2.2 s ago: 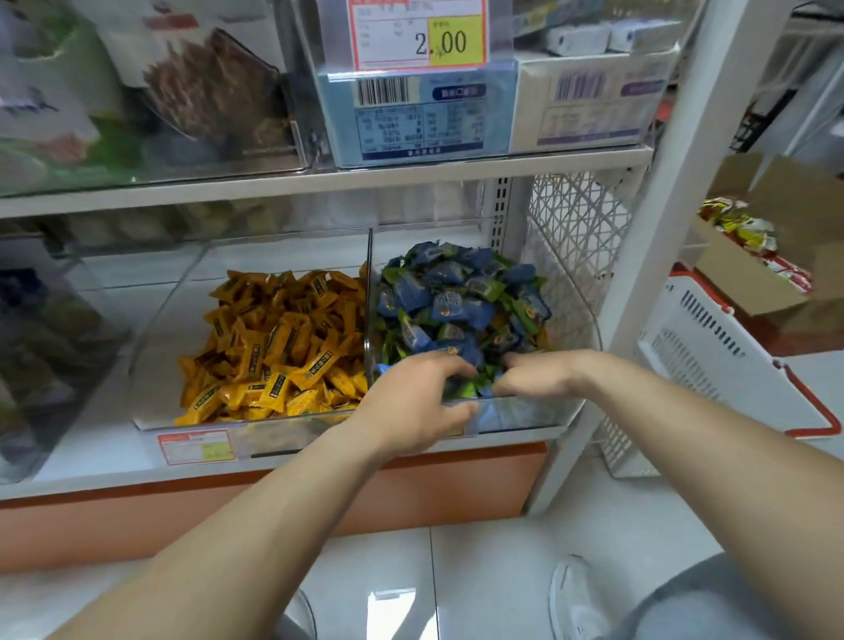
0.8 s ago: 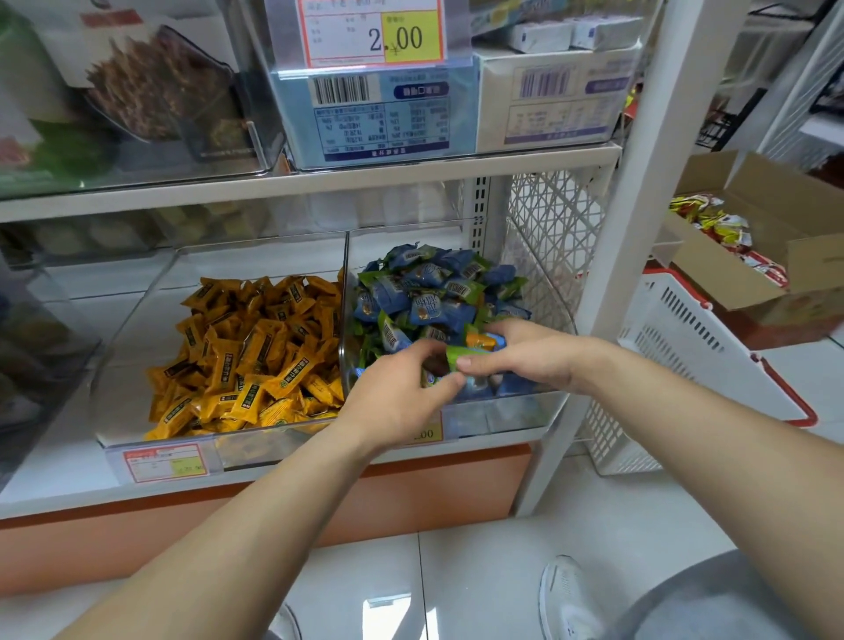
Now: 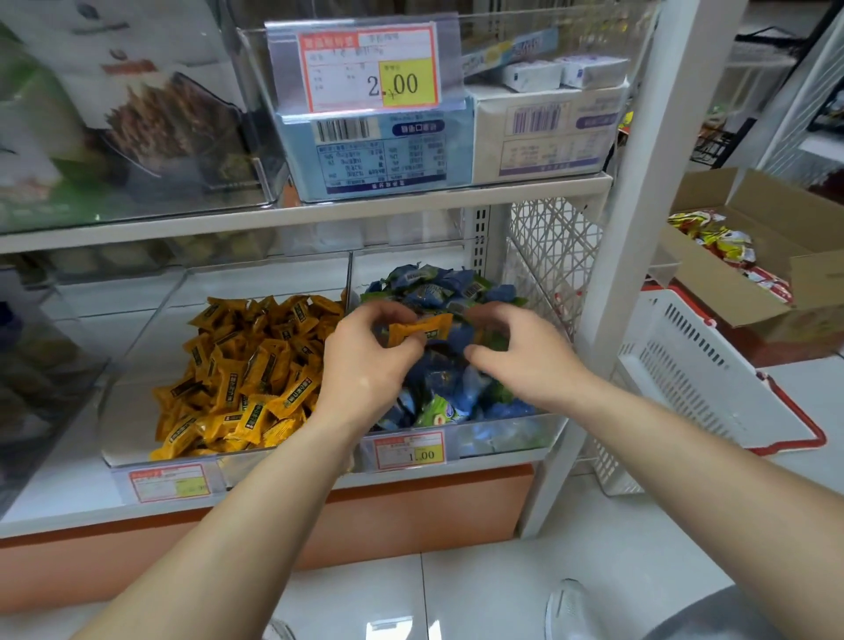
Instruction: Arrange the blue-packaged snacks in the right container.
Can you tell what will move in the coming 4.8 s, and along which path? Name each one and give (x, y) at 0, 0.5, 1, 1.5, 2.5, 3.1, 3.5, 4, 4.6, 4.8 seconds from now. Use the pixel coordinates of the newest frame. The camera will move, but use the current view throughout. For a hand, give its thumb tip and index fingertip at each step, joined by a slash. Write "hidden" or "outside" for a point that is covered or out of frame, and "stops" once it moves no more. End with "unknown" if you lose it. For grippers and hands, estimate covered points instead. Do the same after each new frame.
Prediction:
handful of yellow snack packets: hidden hidden hidden (453, 340) (451, 340) (473, 357) (476, 361) (486, 317) (362, 309) (279, 313)
left hand: (418, 333)/(414, 318) (332, 344)/(326, 324) (473, 361)/(481, 343) (434, 353)/(434, 338) (436, 351)/(435, 312) (456, 348)/(453, 330) (472, 353)/(459, 336) (458, 320)/(459, 293) (363, 322)/(354, 296) (275, 319)/(266, 308)
right hand: (464, 349)/(463, 308) (460, 372)/(464, 346) (464, 413)/(498, 388) (444, 365)/(453, 329) (453, 362)/(449, 343) (466, 386)/(465, 353) (475, 392)/(478, 360) (485, 311)/(492, 303) (365, 297)/(360, 296) (289, 291)/(300, 290)

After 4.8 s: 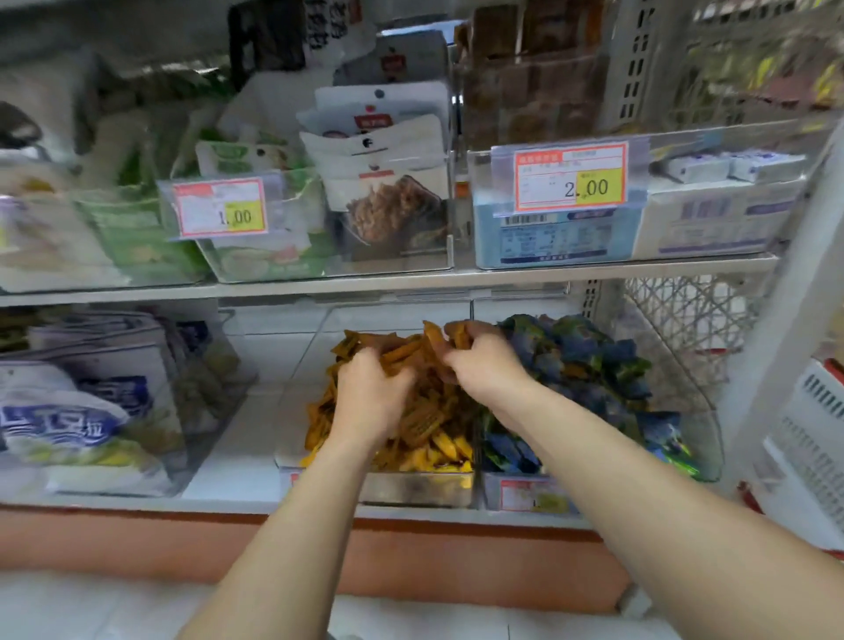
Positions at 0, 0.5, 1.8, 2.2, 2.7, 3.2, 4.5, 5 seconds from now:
yellow snack packet: hidden hidden hidden hidden (558, 371) (583, 352) (423, 365) hidden
left hand: (420, 358)/(414, 349) (479, 377)/(477, 360) (490, 396)/(486, 351) (491, 392)/(490, 347) (493, 394)/(487, 349) (491, 385)/(485, 351) (433, 373)/(420, 340) (498, 405)/(483, 364)
right hand: (432, 335)/(437, 334) (550, 344)/(540, 345) (557, 405)/(545, 376) (560, 333)/(563, 293) (534, 387)/(544, 369) (553, 365)/(558, 362) (538, 394)/(530, 399) (554, 428)/(544, 412)

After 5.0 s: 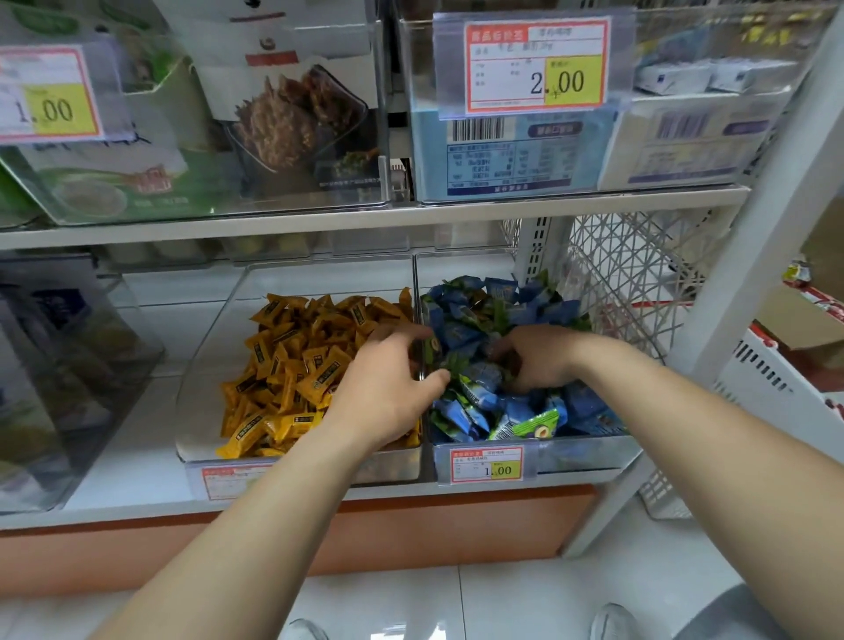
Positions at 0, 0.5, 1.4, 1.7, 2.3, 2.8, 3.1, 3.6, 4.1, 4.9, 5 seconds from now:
left hand: (448, 369)/(430, 325) (503, 322)/(495, 280) (493, 407)/(489, 391) (478, 413)/(480, 398) (514, 430)/(497, 361) (506, 415)/(479, 406) (508, 366)/(501, 353) (526, 370)/(508, 350) (532, 393)/(523, 336) (528, 393)/(532, 351) (522, 381)/(531, 344)
right hand: (506, 389)/(495, 372) (501, 330)/(493, 312) (526, 305)/(518, 278) (457, 369)/(435, 362) (520, 350)/(490, 357) (512, 317)/(505, 319) (519, 392)/(514, 374) (553, 366)/(534, 324) (564, 368)/(540, 329) (573, 367)/(560, 328) (574, 363)/(561, 323)

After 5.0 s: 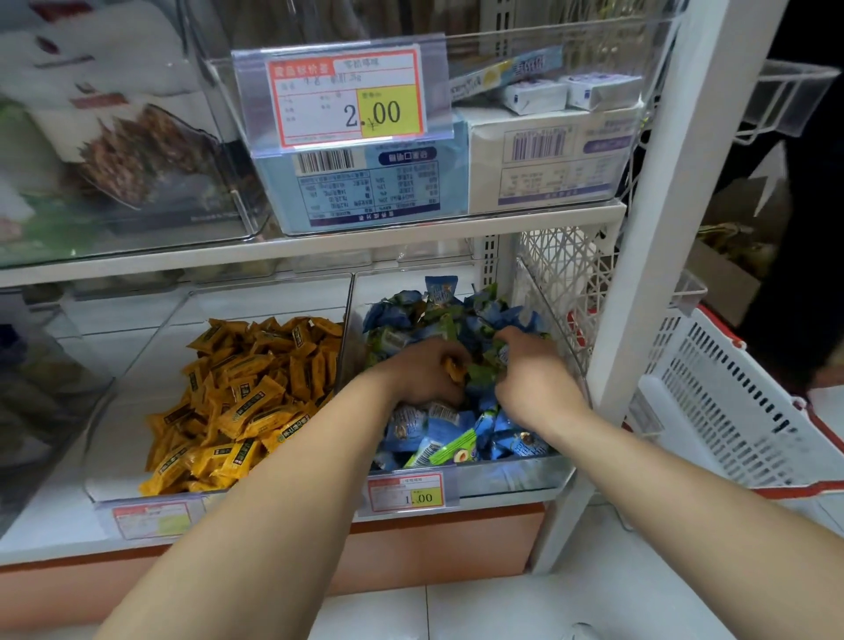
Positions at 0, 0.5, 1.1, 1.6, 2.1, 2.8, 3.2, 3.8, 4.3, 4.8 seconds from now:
handful of yellow snack packets: (455, 371) (419, 330) (423, 341) (410, 326) (274, 333) hidden hidden hidden hidden hidden
left hand: (461, 399)/(473, 360) (452, 327)/(440, 299) (442, 348)/(440, 309) (437, 354)/(405, 290) (275, 328)/(251, 303) (350, 375)/(354, 360) (352, 374)/(353, 363) (352, 369)/(358, 357) (359, 423)/(353, 355) (360, 422)/(349, 354)
right hand: (508, 380)/(498, 338) (449, 355)/(460, 296) (450, 331)/(431, 306) (425, 310)/(410, 312) (288, 304)/(292, 299) (339, 436)/(336, 382) (378, 424)/(363, 403) (369, 424)/(366, 390) (383, 397)/(371, 376) (401, 443)/(395, 404)

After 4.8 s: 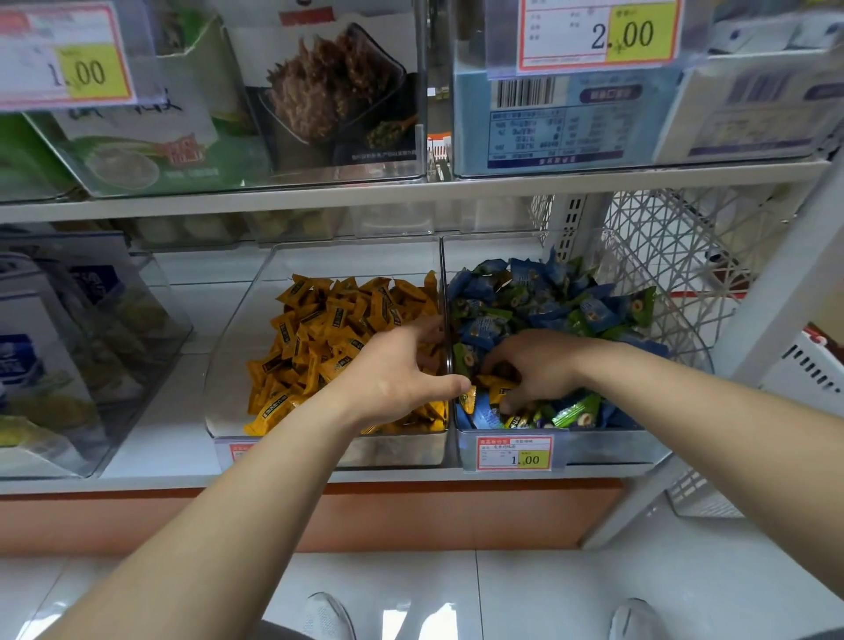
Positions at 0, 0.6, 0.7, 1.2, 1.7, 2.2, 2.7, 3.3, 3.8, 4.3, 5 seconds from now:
handful of yellow snack packets: (497, 388) (473, 283) (457, 281) (391, 324) hidden hidden hidden hidden hidden hidden hidden
yellow snack packet: (467, 399) (467, 399) (467, 399) (467, 399) (483, 331) hidden hidden hidden hidden hidden hidden
handful of yellow snack packets: hidden hidden hidden hidden hidden hidden (505, 402) (506, 397) (505, 401) (507, 399) (516, 338)
left hand: (473, 381)/(454, 315) (506, 319)/(465, 248) (486, 299)/(454, 244) (403, 334)/(392, 286) (481, 332)/(474, 295) (461, 341)/(428, 307) (474, 394)/(450, 339) (473, 392)/(455, 342) (472, 396)/(456, 341) (472, 393)/(448, 337) (464, 371)/(439, 328)
right hand: (493, 408)/(480, 371) (463, 275)/(464, 277) (454, 265)/(446, 279) (465, 360)/(467, 365) (499, 339)/(490, 326) (508, 417)/(495, 382) (510, 336)/(513, 322) (503, 417)/(512, 394) (501, 430)/(495, 385) (505, 429)/(497, 392) (495, 347)/(490, 327)

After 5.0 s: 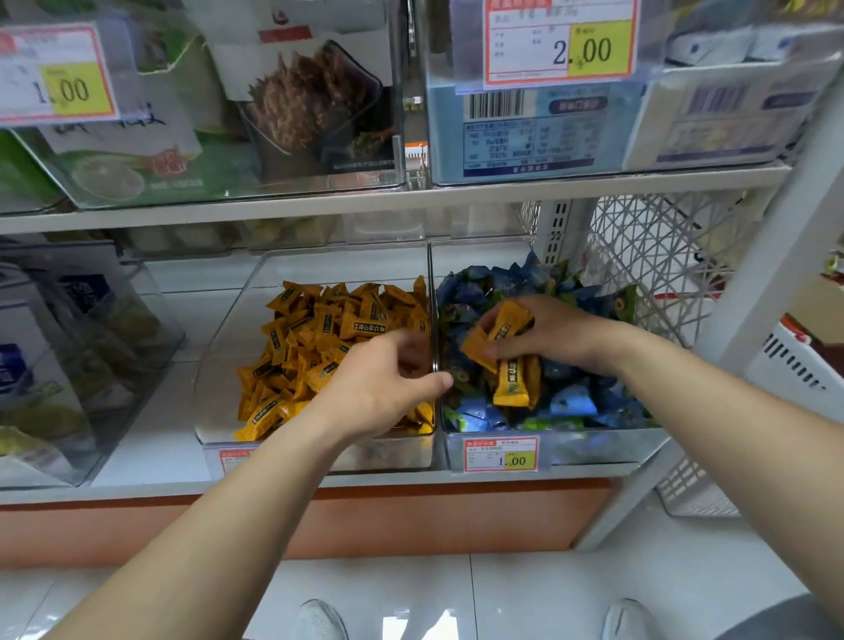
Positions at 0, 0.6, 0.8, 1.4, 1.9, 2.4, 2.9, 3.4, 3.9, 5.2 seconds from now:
handful of yellow snack packets: (500, 340) (502, 296) (498, 297) hidden hidden hidden hidden hidden hidden hidden
handful of yellow snack packets: hidden (493, 405) (493, 405) (463, 403) (468, 408) (511, 374) (488, 320) (434, 295) (377, 330) hidden
left hand: (450, 373)/(426, 332) (504, 317)/(491, 273) (504, 299)/(501, 267) (449, 374)/(427, 338) (451, 386)/(431, 350) (464, 355)/(449, 308) (508, 339)/(489, 281) (451, 303)/(428, 287) (357, 327)/(355, 294) (449, 357)/(423, 319)
right hand: (481, 349)/(477, 330) (496, 286)/(485, 291) (501, 275)/(482, 297) (454, 407)/(468, 404) (471, 409)/(458, 401) (501, 347)/(497, 355) (480, 282)/(479, 294) (443, 277)/(423, 299) (465, 320)/(462, 322) (445, 391)/(441, 351)

